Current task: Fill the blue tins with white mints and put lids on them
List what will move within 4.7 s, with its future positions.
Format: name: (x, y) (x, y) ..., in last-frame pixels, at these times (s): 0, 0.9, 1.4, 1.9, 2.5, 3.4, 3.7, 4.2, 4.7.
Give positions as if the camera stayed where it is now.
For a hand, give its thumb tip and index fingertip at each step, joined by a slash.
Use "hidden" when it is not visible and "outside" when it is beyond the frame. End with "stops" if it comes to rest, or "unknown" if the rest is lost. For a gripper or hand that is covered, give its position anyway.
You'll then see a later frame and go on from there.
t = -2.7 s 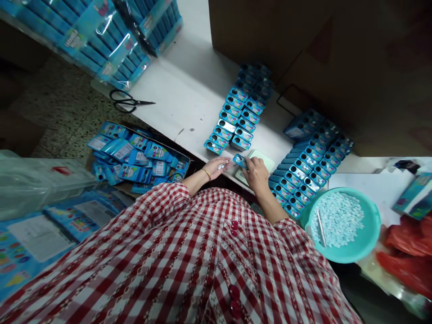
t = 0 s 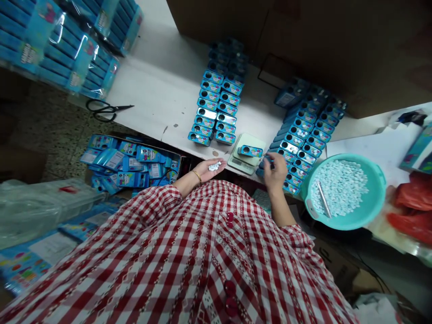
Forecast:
handful of white mints: (215, 166) (235, 161) (232, 157) (212, 159) (222, 166) (230, 159) (218, 159) (211, 165) (207, 167)
left hand: (219, 162)/(223, 159) (242, 157)/(246, 151) (239, 151)/(241, 145) (217, 157)/(221, 149) (225, 166)/(231, 156) (236, 159)/(241, 150) (224, 159)/(229, 150) (216, 164)/(221, 154) (211, 166)/(216, 156)
right hand: (263, 160)/(262, 154) (244, 155)/(239, 155) (250, 151)/(244, 147) (277, 151)/(273, 149) (238, 163)/(234, 157) (249, 151)/(245, 150) (259, 149)/(255, 148) (272, 154)/(271, 150) (246, 156)/(245, 148)

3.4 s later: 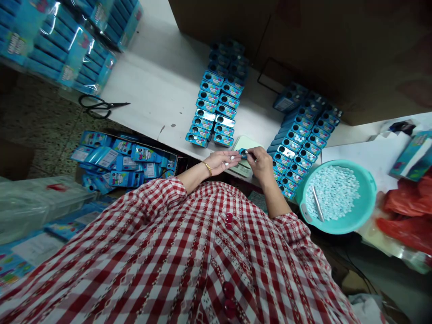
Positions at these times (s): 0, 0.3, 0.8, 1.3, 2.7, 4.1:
blue mint tin: (245, 154) (245, 154) (245, 154) (241, 156) (217, 147) (217, 147)
handful of white mints: (227, 162) (216, 162) (208, 167) (204, 169) (207, 160) (214, 176)
left hand: (233, 162)/(238, 154) (221, 162)/(226, 153) (213, 167)/(218, 156) (208, 168)/(214, 159) (213, 155)/(217, 151) (219, 166)/(224, 168)
right hand: (246, 154)/(243, 153) (256, 153)/(252, 152) (269, 159)/(268, 154) (243, 159)/(243, 151) (249, 156)/(244, 156) (223, 174)/(217, 171)

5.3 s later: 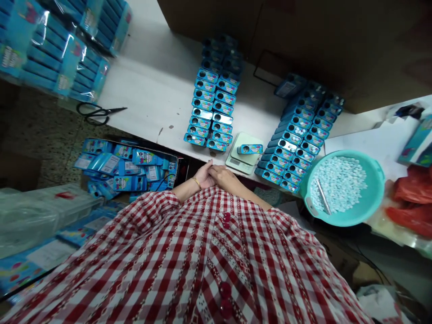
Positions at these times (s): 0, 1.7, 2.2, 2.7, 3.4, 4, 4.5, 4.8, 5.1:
handful of white mints: hidden hidden hidden hidden hidden (226, 170) (221, 170) (218, 170) (216, 171)
right hand: (212, 176)/(207, 174) (316, 172)/(319, 169) (309, 188)/(308, 188) unknown

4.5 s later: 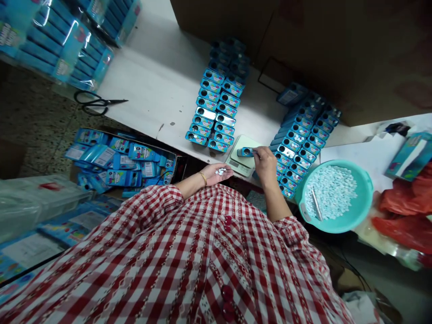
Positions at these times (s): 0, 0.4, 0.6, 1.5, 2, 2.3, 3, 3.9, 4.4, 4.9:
blue mint tin: (247, 152) (247, 152) (247, 152) (249, 152) (256, 91) (253, 89) stops
blue mint tin: hidden hidden hidden (291, 94) (291, 94) (289, 92) (247, 149) (252, 151) stops
handful of white mints: (221, 171) (218, 170) (215, 172) (213, 174) (196, 170) (195, 166) (213, 164) (209, 178) (221, 163) hidden
left hand: (225, 165)/(229, 168) (222, 165)/(225, 167) (219, 166)/(223, 167) (217, 171)/(221, 169) (200, 164)/(203, 160) (200, 162)/(202, 158) (217, 158)/(222, 158) (215, 168)/(222, 167) (224, 155)/(233, 156) (215, 163)/(227, 164)
right hand: (254, 152)/(250, 151) (252, 151)/(247, 149) (255, 158)/(249, 156) (255, 159)/(255, 147) (261, 91)/(261, 82) (288, 95)/(293, 84) (251, 156)/(251, 144) (212, 177)/(209, 176) (249, 149)/(245, 148) (215, 179)/(210, 177)

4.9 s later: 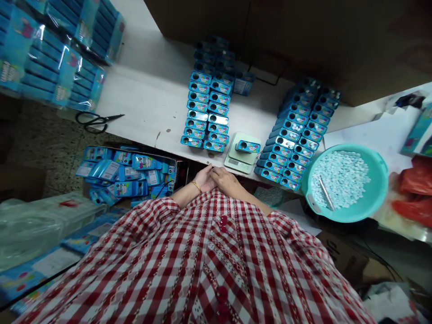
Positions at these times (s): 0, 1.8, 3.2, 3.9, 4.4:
blue mint tin: (248, 147) (248, 147) (248, 147) (246, 142) (241, 95)
handful of white mints: hidden hidden (205, 162) (202, 157) (196, 159)
left hand: (213, 163)/(225, 164) (218, 155)/(221, 152) (207, 155)/(211, 154) (203, 152)/(208, 146) (197, 155)/(200, 148)

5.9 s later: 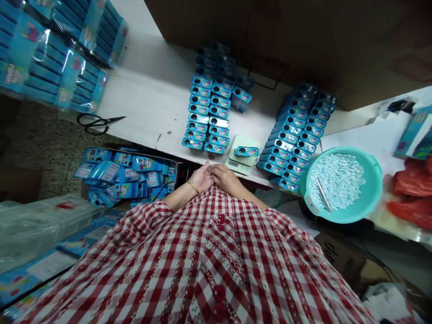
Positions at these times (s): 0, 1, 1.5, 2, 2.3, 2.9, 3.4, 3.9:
handful of white mints: hidden (219, 164) (219, 161) (218, 158) (218, 157) (208, 174) (206, 176) (210, 176)
left hand: (209, 162)/(217, 164) (218, 153)/(225, 154) unknown
right hand: (213, 176)/(209, 174) (244, 156)/(243, 147) (220, 170)/(217, 166) (236, 157)/(231, 152) (249, 150)/(248, 143) (213, 175)/(209, 171) (211, 179)/(208, 177) (223, 171)/(219, 166)

